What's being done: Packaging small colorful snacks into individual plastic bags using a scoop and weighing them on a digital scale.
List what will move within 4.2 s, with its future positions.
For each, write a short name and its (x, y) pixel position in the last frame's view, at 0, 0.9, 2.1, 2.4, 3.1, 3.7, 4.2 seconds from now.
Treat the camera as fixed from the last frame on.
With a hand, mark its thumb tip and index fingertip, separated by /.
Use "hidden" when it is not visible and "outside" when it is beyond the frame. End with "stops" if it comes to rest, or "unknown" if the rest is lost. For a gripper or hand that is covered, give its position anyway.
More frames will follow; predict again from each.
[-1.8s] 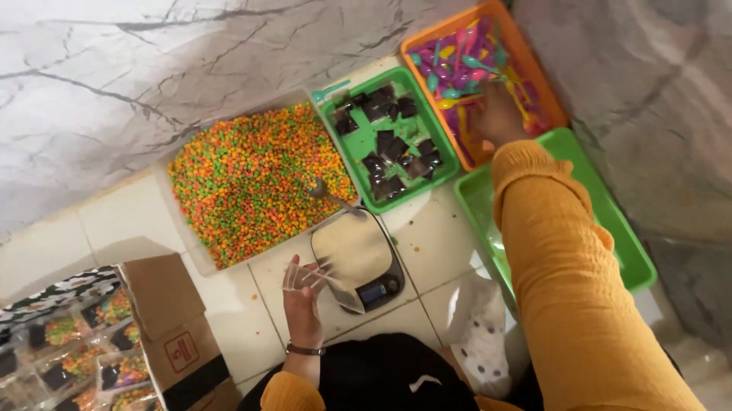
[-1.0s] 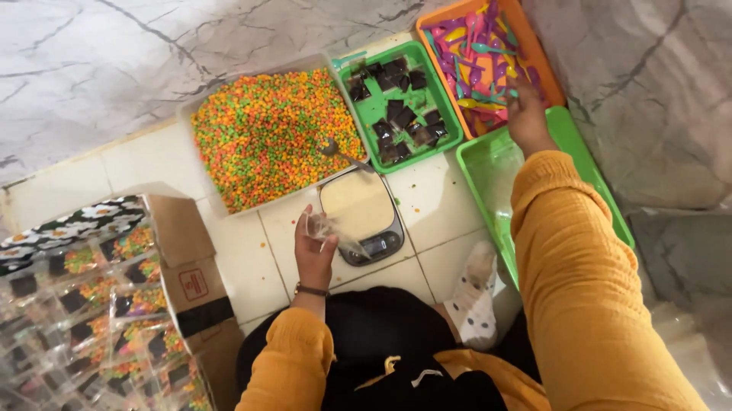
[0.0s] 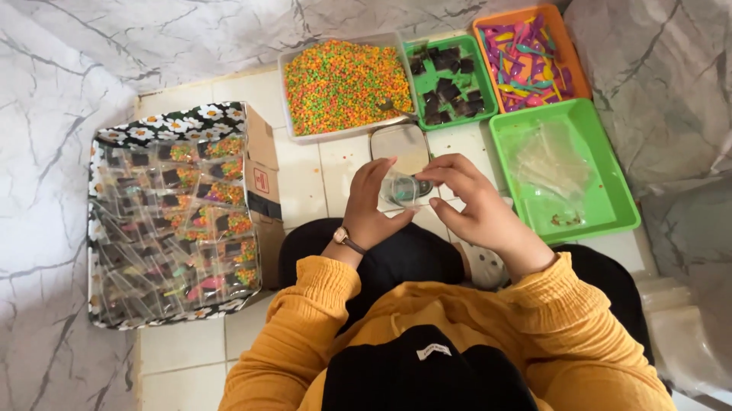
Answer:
clear plastic zip bag: (399, 192) (407, 199) (324, 88) (327, 91) (332, 91) (352, 108) (356, 111)
small teal plastic spoon: (401, 192) hidden (319, 89) (323, 90) (328, 91) (345, 113) (349, 118)
metal spoon: (395, 108) (395, 108) (404, 100) (372, 56) (408, 85) (399, 102) (374, 93)
left hand: (416, 207)/(395, 159) (423, 216)/(406, 171) (350, 95)/(304, 71) (349, 97)/(307, 73) (351, 98)/(315, 73) (368, 115)/(338, 90) (374, 118)/(344, 93)
right hand: (430, 200)/(417, 176) (415, 225)/(405, 210) (420, 88)/(415, 95) (387, 52)/(379, 47) (429, 91)/(421, 86) (435, 96)/(425, 97) (398, 84)/(391, 86)

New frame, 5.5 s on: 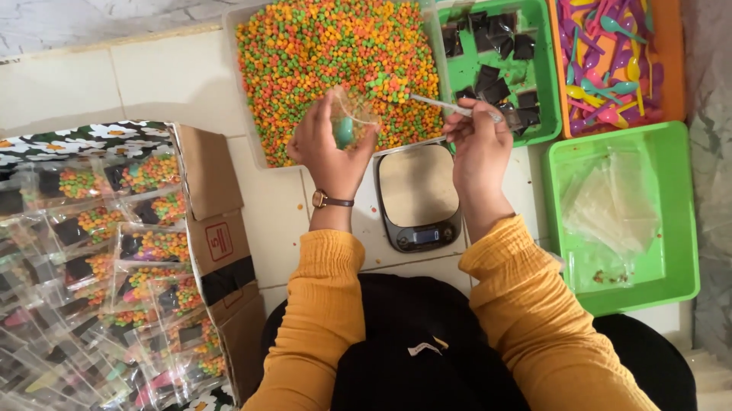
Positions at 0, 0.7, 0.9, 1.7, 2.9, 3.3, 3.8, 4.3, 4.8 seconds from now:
clear plastic zip bag: (352, 121) (340, 114) (336, 110) (353, 118) (358, 119) (364, 122) (365, 123) (373, 127) (431, 208)
small teal plastic spoon: (344, 130) (343, 127) (344, 111) (355, 113) (357, 117) (364, 120) (365, 118) (375, 126) (439, 213)
metal spoon: (416, 98) (439, 95) (431, 116) (417, 107) (410, 137) (430, 109) (426, 105) (429, 112) (429, 112)
left hand: (378, 123)/(333, 88) (370, 112)/(322, 82) (367, 114)/(314, 87) (383, 122)/(339, 90) (382, 124)/(339, 97) (390, 130)/(348, 95) (389, 129)/(349, 97) (405, 142)/(349, 110) (456, 238)/(421, 178)
right hand: (481, 108)/(465, 101) (472, 124)/(464, 110) (461, 139)/(453, 126) (471, 129)/(459, 118) (448, 150)/(439, 141) (485, 135)/(475, 123) (482, 134)/(471, 122) (455, 160)/(486, 120) (451, 232)/(453, 225)

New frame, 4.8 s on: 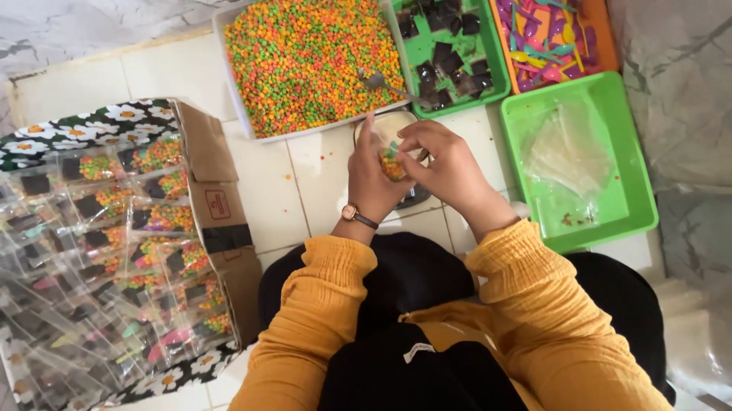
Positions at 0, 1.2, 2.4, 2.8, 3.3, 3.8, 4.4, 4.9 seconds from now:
clear plastic zip bag: (391, 155) (388, 151) (363, 183) (364, 183) (357, 179) (362, 175) (403, 233) (415, 304)
small teal plastic spoon: (392, 148) hidden hidden (369, 181) (362, 175) (371, 184) hidden hidden
small dark chocolate packet: hidden hidden hidden hidden (425, 51) (440, 92) (449, 315) outside
left hand: (413, 173)/(370, 115) (330, 176)/(320, 162) (397, 197)/(366, 154) (398, 201)/(369, 147) (390, 189)/(357, 141) (397, 201)/(362, 153) (457, 319)/(434, 234) (452, 385)/(474, 308)
right hand: (400, 157)/(400, 149) (444, 141)/(442, 138) (423, 149)/(421, 134) (438, 68)/(437, 62) (425, 59)/(430, 56) (443, 105)/(441, 77) (456, 320)/(461, 327) outside

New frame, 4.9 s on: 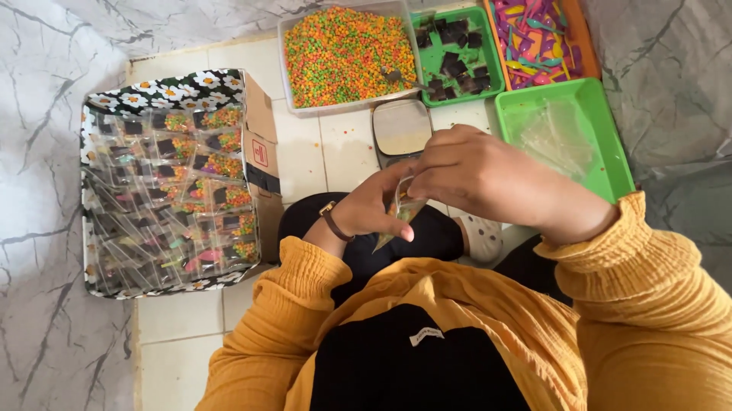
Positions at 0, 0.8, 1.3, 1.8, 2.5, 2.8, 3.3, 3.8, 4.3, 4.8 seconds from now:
clear plastic zip bag: (400, 210) (384, 232) (407, 198) (404, 204) (404, 208) (406, 208) (405, 204) (423, 199) (412, 174) (203, 137)
small teal plastic spoon: hidden (385, 233) (407, 198) (407, 200) (408, 204) (408, 204) (403, 200) (412, 200) (396, 182) (189, 142)
small dark chocolate packet: (407, 193) (393, 208) (411, 181) hidden hidden hidden (408, 187) (420, 184) (382, 178) (159, 154)
left hand: (415, 240)/(431, 166) (378, 222)/(433, 187) (409, 185)/(409, 172) (402, 176)/(406, 180) (403, 185)/(406, 188) (403, 184)/(409, 185) (392, 181)/(396, 183) (400, 183)/(400, 179) (388, 189)/(387, 172) (167, 147)/(161, 143)
right hand: (407, 192)/(415, 195) (425, 216)/(398, 189) (422, 189)/(424, 156) (419, 184)/(419, 186) (420, 187)/(421, 187) (420, 189)/(419, 192) (437, 179)/(440, 182) (446, 170)/(449, 171) (395, 200)/(408, 134) (472, 154)/(482, 122)

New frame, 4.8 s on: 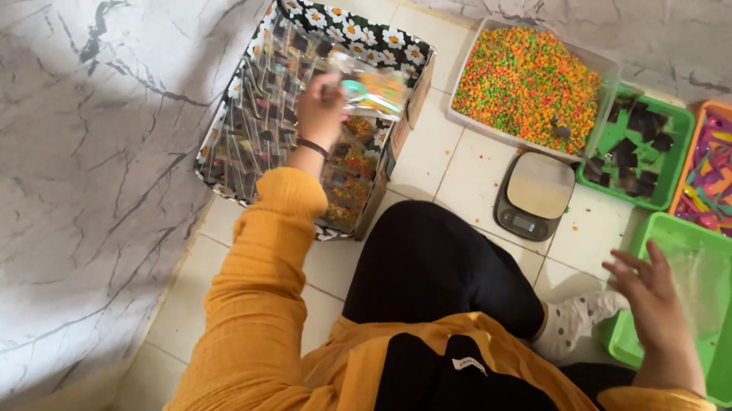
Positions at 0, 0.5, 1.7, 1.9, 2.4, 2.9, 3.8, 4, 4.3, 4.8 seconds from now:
clear plastic zip bag: (368, 89) (354, 104) hidden hidden hidden hidden hidden hidden hidden hidden
clear plastic zip bag: hidden hidden hidden hidden (696, 306) (707, 312) (595, 312) (589, 320) (595, 325) (611, 315)
left hand: (345, 87)/(339, 79) (362, 120)/(366, 107) (452, 164)/(464, 164) (492, 198)/(489, 206) (499, 214)/(493, 219) (500, 218)/(491, 221) (587, 345)/(642, 286) (587, 354)/(639, 296) (594, 345)/(643, 306) (591, 299)/(590, 220)
right hand: (621, 269)/(651, 244) (612, 261)/(607, 251) (719, 333)/(722, 337) (696, 316)/(731, 315) (647, 318)/(677, 315) (667, 329)/(672, 315) (615, 327)/(610, 316) (604, 330)/(627, 301) (618, 336)/(622, 332) (624, 333)/(628, 328)

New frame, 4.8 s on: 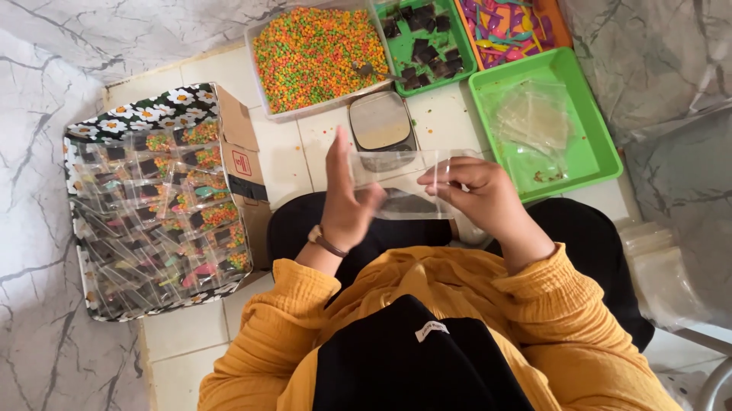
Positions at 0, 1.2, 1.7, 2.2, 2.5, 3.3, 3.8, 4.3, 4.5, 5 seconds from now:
clear plastic zip bag: (409, 185) (415, 170) (341, 114) (343, 125) (343, 121) (383, 159) (337, 153) (292, 75) (297, 67) (316, 71)
small yellow plastic spoon: hidden hidden hidden hidden (503, 21) (382, 165) (344, 155) (302, 76) (306, 67) (322, 71)
left hand: (385, 185)/(344, 129) (428, 194)/(421, 142) (318, 100)/(326, 90) (329, 112)/(335, 102) (335, 113)/(326, 97) (404, 178)/(377, 133) (360, 166)/(318, 130) (320, 85)/(268, 61) (322, 73)/(274, 48) (335, 78)/(297, 49)
right hand: (428, 190)/(425, 185) (435, 174)/(430, 172) (498, 77)/(495, 76) (478, 59)/(480, 55) (498, 25)/(497, 19) (394, 184)/(389, 161) (432, 134)/(432, 113) (399, 102)/(416, 91) (397, 75)/(402, 73) (411, 63)/(403, 63)

